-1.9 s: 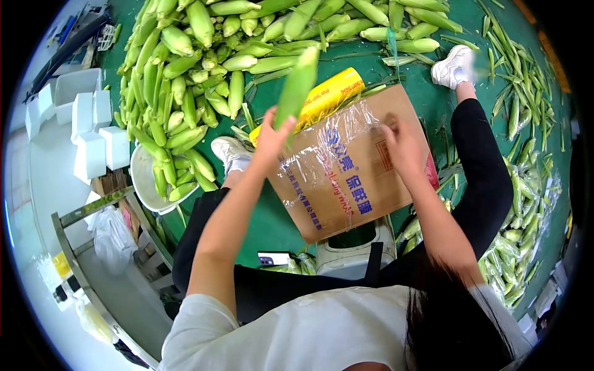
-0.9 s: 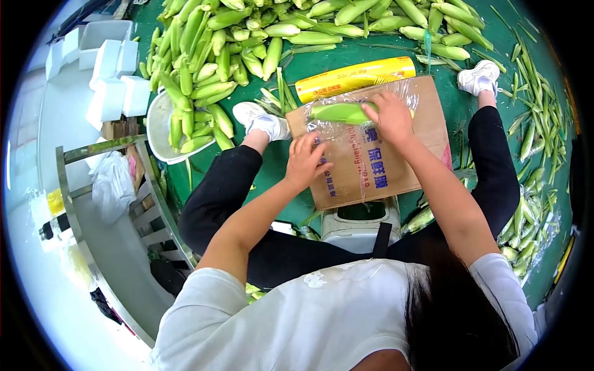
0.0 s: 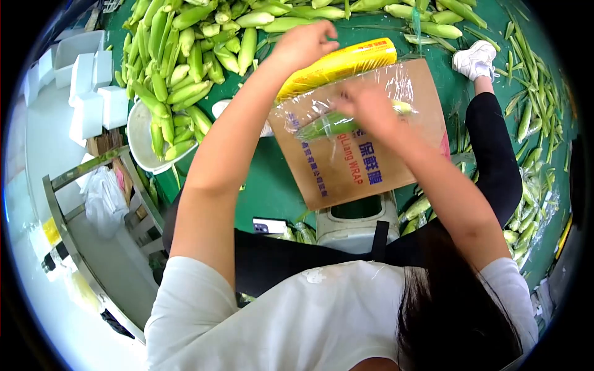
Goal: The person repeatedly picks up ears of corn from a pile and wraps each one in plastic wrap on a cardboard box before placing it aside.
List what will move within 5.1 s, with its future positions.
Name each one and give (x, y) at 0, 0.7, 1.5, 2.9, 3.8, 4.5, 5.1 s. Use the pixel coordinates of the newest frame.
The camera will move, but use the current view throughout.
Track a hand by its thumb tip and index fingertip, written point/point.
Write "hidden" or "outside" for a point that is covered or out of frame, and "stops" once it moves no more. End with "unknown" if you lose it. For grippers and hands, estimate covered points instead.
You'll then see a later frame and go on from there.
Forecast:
green ear of corn: (351, 121) (378, 269) hidden hidden hidden hidden hidden
green ear of corn: (288, 24) (288, 24) (288, 24) (354, 113) (345, 131) (372, 240) (501, 308)
left hand: (339, 55)/(336, 46) (385, 139)/(402, 121) (444, 260)/(452, 239) (344, 148)/(348, 133) (319, 100)/(304, 81) (380, 141)/(397, 133) (405, 211)/(426, 208)
right hand: (345, 110)/(343, 90) (367, 288)/(346, 266) (522, 252)/(522, 241) (350, 133)/(354, 110) (335, 124)/(335, 108) (368, 263)/(352, 244) (516, 300)/(507, 282)

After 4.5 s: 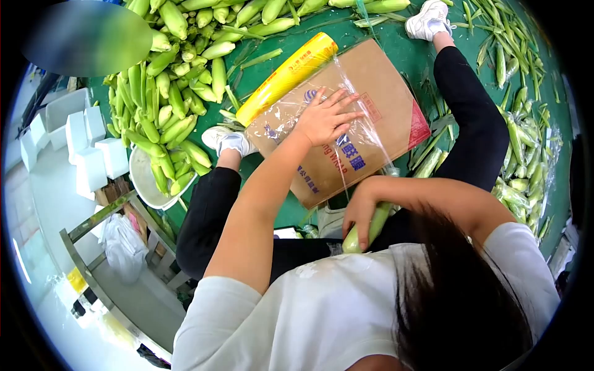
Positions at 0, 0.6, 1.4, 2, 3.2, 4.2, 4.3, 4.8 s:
green ear of corn: (369, 223) (526, 262) hidden hidden hidden hidden hidden hidden
pale green ear of corn: (218, 50) (218, 50) (220, 50) (318, 120) (314, 112) hidden hidden hidden
left hand: (349, 127)/(363, 114) (396, 186)/(416, 178) (216, 41)/(223, 44) (307, 141)/(307, 115) (254, 75)/(250, 57) (374, 150)/(369, 141) (385, 146)/(380, 141) (282, 11)/(262, 9)
right hand: (363, 243)/(348, 230) (538, 245)/(523, 230) (440, 106)/(439, 87) (394, 132)/(395, 138) (298, 122)/(294, 107) (489, 236)/(500, 220) (491, 240)/(506, 227) (412, 101)/(412, 86)

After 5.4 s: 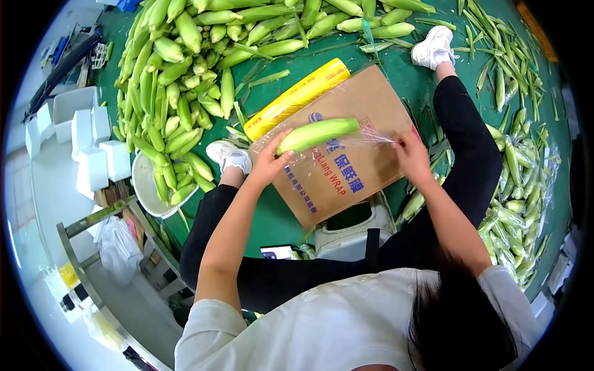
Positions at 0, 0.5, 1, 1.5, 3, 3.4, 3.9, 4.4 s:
green ear of corn: (317, 134) (306, 136) (334, 176) (316, 135) hidden hidden hidden hidden
green ear of corn: hidden hidden hidden hidden (259, 64) (334, 140) (311, 140) (323, 156)
left hand: (293, 152)/(289, 128) (307, 175)/(298, 167) (312, 172)/(308, 168) (306, 91)/(306, 80) (262, 67)/(264, 75) (320, 162)/(313, 137) (304, 176)/(300, 173) (314, 140)/(308, 124)
right hand: (393, 146)/(395, 143) (316, 146)/(298, 126) (343, 179)/(325, 167) (307, 156)/(290, 134) (388, 144)/(397, 136) (392, 156)/(389, 157) (315, 152)/(312, 128) (315, 132)/(315, 126)

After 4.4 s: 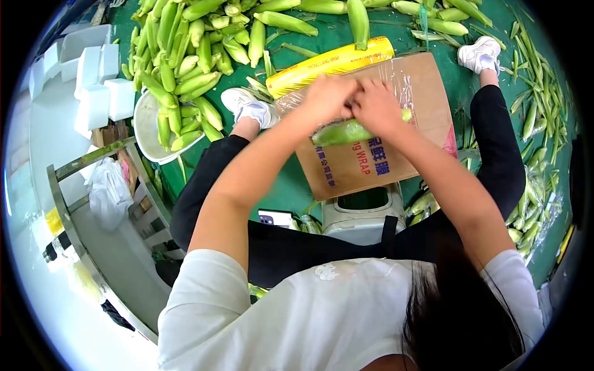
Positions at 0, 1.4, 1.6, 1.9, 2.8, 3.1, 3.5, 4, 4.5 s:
green ear of corn: (358, 22) (358, 22) (358, 22) (365, 31) (367, 115) (347, 116) (360, 148) (351, 96) (375, 231)
left hand: (352, 110)/(350, 91) (417, 197)/(428, 188) (416, 115)/(424, 104) (358, 38)/(339, 31) (346, 137)/(342, 104) (334, 162)/(333, 154) (335, 138)/(332, 132) (352, 51)/(357, 44) (387, 125)/(407, 115)
right hand: (356, 102)/(358, 95) (483, 292)/(494, 291) (495, 294)/(508, 284) (511, 168)/(522, 150) (358, 135)/(361, 119) (349, 128)/(335, 105) (362, 153)/(351, 135) (338, 114)/(333, 92) (367, 242)/(352, 221)

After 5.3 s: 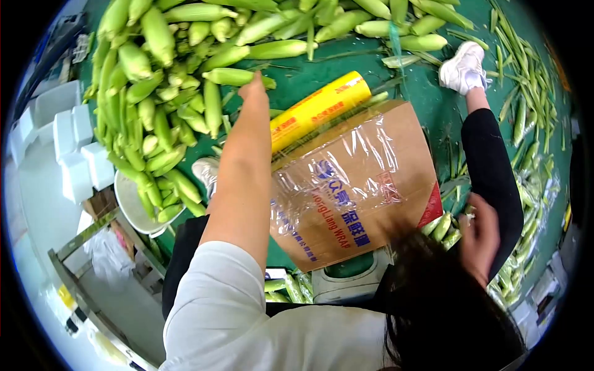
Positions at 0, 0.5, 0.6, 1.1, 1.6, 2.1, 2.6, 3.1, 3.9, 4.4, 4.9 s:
green ear of corn: (239, 78) (328, 179) (331, 193) (319, 195) (331, 235) (332, 212) (419, 325) hidden hidden hidden hidden
green ear of corn: (281, 49) (281, 49) (281, 49) (281, 49) (281, 49) (281, 49) (281, 49) (281, 49) (349, 180) (310, 195) (325, 207)
left hand: (257, 70)/(250, 85) (292, 197)/(294, 170) (298, 209)/(307, 187) (295, 233)/(291, 229) (323, 204)/(320, 189) (360, 179)/(373, 166) (381, 230)/(398, 208) (286, 63)/(281, 47) (327, 205)/(333, 183) (285, 228)/(284, 223) (318, 187)/(311, 162)
right hand: (469, 221)/(478, 200) (421, 205)/(417, 207) (417, 207)/(414, 205) (328, 205)/(304, 183) (329, 207)/(332, 191) (325, 226)/(306, 205) (413, 341)/(415, 316) (509, 284)/(523, 283) (392, 200)/(393, 199) (329, 208)/(314, 188) (329, 182)/(331, 161)

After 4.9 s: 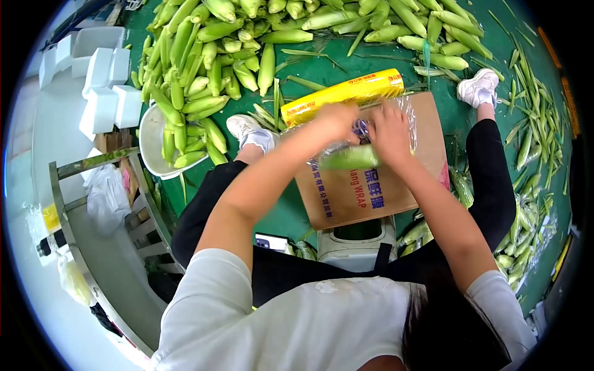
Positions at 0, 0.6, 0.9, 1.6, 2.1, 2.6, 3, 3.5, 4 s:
green ear of corn: (355, 158) (365, 189) (367, 229) hidden hidden hidden hidden hidden hidden
green ear of corn: (447, 61) (447, 61) (447, 61) (447, 61) (445, 62) (393, 139) (372, 162) (347, 157) (357, 160)
left hand: (354, 135)/(352, 116) (386, 158)/(406, 155) (388, 177)/(410, 170) (381, 244)/(394, 244) (423, 227)/(433, 218) (369, 150)/(382, 121) (347, 175)/(359, 153) (291, 168)/(285, 168) (328, 210)/(331, 201)
right hand: (365, 131)/(369, 116) (355, 209)/(354, 190) (357, 244)/(358, 220) (512, 271)/(526, 259) (461, 73)/(464, 59) (428, 169)/(442, 155) (382, 167)/(391, 160) (355, 170)/(353, 146) (364, 171)/(361, 148)

